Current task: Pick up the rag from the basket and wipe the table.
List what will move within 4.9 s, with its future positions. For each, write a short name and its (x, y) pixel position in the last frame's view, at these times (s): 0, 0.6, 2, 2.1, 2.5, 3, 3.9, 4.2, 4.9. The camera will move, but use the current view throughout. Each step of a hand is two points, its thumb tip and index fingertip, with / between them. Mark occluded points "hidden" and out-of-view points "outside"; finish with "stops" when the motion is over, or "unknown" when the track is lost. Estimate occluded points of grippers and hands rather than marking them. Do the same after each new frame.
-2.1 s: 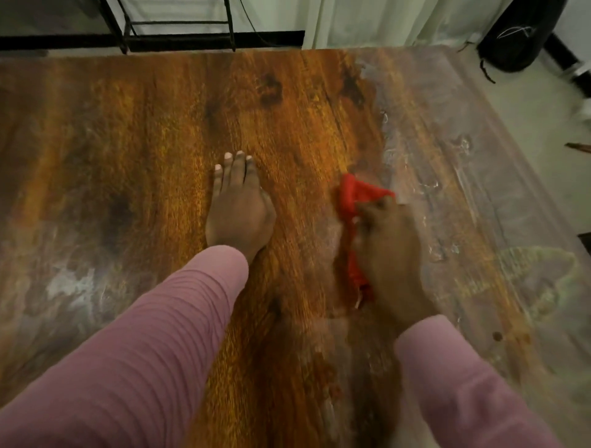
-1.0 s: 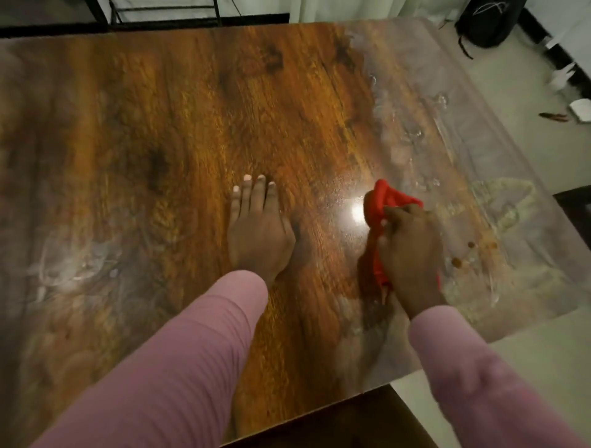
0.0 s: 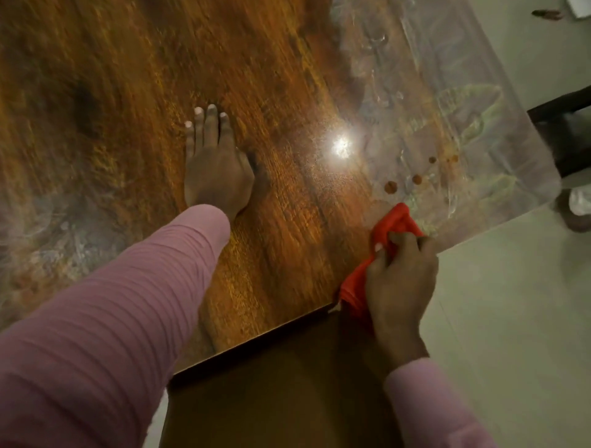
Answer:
red rag: (380, 254) (410, 248) (394, 138) (404, 113) (365, 114) (354, 83) (346, 42) (366, 14) outside
left hand: (234, 144)/(217, 110) (232, 144)/(213, 111) (284, 133)/(264, 103) (286, 131)/(266, 100) (290, 131)/(270, 100) (286, 121)/(267, 100) (291, 37)/(269, 11) stops
right hand: (381, 248)/(391, 239) (412, 236)/(419, 224) (390, 139)/(384, 123) (408, 104)/(407, 91) (359, 113)/(349, 102) (350, 78)/(342, 68) (341, 42)/(333, 32) (367, 1)/outside outside

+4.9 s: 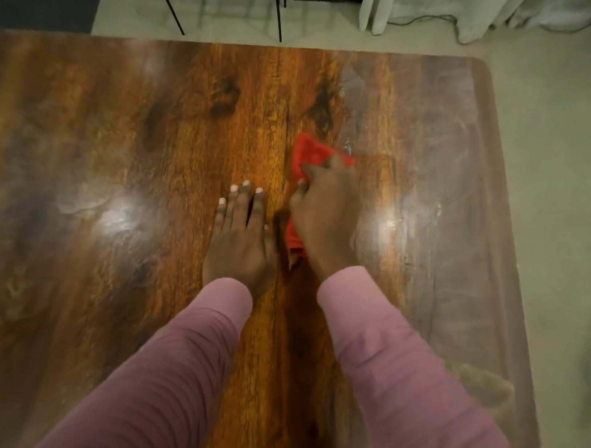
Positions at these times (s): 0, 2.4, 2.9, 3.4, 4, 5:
red rag: (312, 185) hidden (388, 87) (374, 93) (405, 102) (435, 119)
left hand: (264, 222)/(255, 185) (289, 141)/(277, 106) (289, 141)/(279, 106) (343, 124)/(333, 89) (370, 128)/(360, 94) (369, 129)/(360, 94)

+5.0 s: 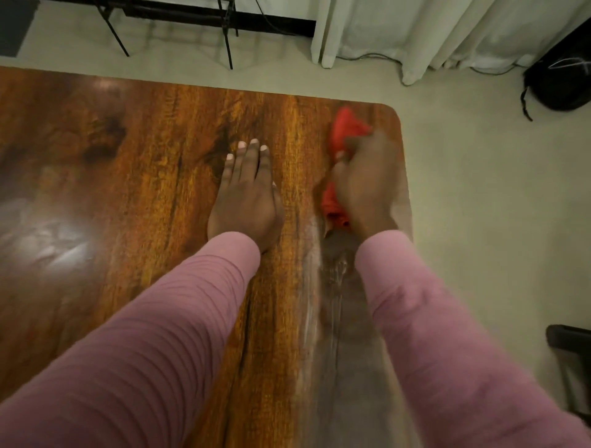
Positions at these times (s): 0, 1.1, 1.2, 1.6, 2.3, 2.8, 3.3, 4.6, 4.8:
red rag: (344, 166) (296, 283) (319, 281) (279, 332) (321, 360) (312, 428) outside outside outside
left hand: (269, 178)/(259, 140) (271, 179)/(263, 142) (268, 179)/(262, 142) (273, 181)/(266, 143) (240, 342)/(237, 294) (244, 343)/(241, 293) (244, 344)/(240, 292) outside outside
right hand: (347, 151)/(344, 143) (289, 274)/(281, 255) (318, 280)/(313, 260) (272, 338)/(267, 309) (316, 359)/(313, 329) (305, 441)/(302, 399) outside outside outside

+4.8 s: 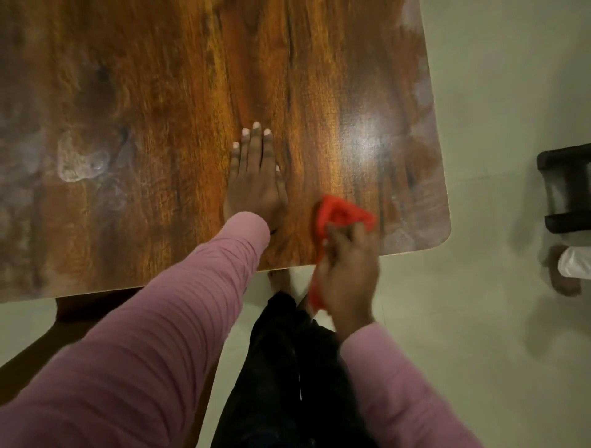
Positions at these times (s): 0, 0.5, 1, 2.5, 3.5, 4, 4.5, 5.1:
red rag: (336, 242) (410, 260) (448, 225) (425, 115) (431, 127) (425, 93) outside outside
left hand: (271, 164)/(260, 127) (272, 166)/(263, 132) (273, 168)/(264, 133) (351, 119)/(336, 85) (358, 116)/(338, 89) (353, 7)/outside outside outside
right hand: (327, 249)/(324, 227) (409, 256)/(407, 241) (453, 218)/(450, 203) (422, 119)/(410, 107) (423, 133)/(417, 120) (423, 97)/(414, 86) outside outside

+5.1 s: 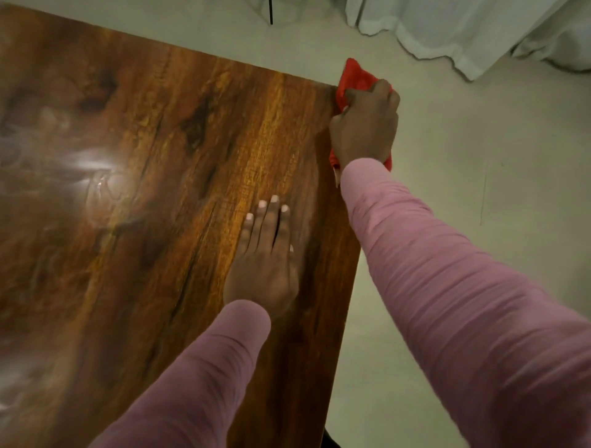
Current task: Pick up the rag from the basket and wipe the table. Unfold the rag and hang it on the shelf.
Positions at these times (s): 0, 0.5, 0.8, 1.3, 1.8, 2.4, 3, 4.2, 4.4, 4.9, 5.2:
red rag: (356, 106) (364, 112) (366, 136) (316, 278) outside outside outside outside outside outside outside
left hand: (290, 240)/(279, 199) (285, 240)/(275, 200) (283, 237)/(275, 198) (279, 241)/(271, 201) (235, 419)/(240, 364) outside outside (583, 241)/outside outside outside outside
right hand: (343, 109)/(340, 99) (361, 113)/(356, 102) (367, 134)/(364, 122) (303, 281)/(297, 258) outside/(276, 436) outside outside outside outside outside outside

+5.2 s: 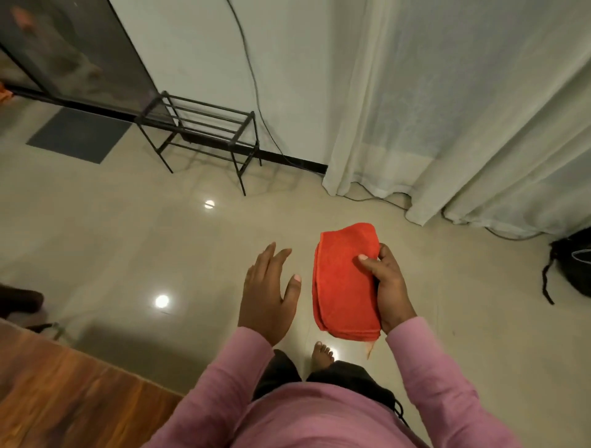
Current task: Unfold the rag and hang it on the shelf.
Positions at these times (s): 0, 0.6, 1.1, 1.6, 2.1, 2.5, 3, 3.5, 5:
red rag: (347, 283) (231, 183) (133, 131) (125, 82) (94, 61) (75, 46) (83, 47) (86, 46) (89, 25)
left hand: (295, 276)/(289, 250) (197, 182)/(196, 166) (106, 136)/(115, 131) (110, 85)/(117, 79) (91, 58)/(94, 57) (75, 49)/(81, 47) (73, 36)/(77, 39) (84, 46)/(83, 43) (84, 37)/(94, 26)
right hand: (358, 258)/(354, 248) (233, 158)/(237, 156) (132, 105)/(141, 108) (128, 63)/(137, 67) (104, 54)/(120, 48) (73, 34)/(79, 39) (104, 40)/(95, 41) (100, 28)/(93, 33) (87, 25)/(89, 17)

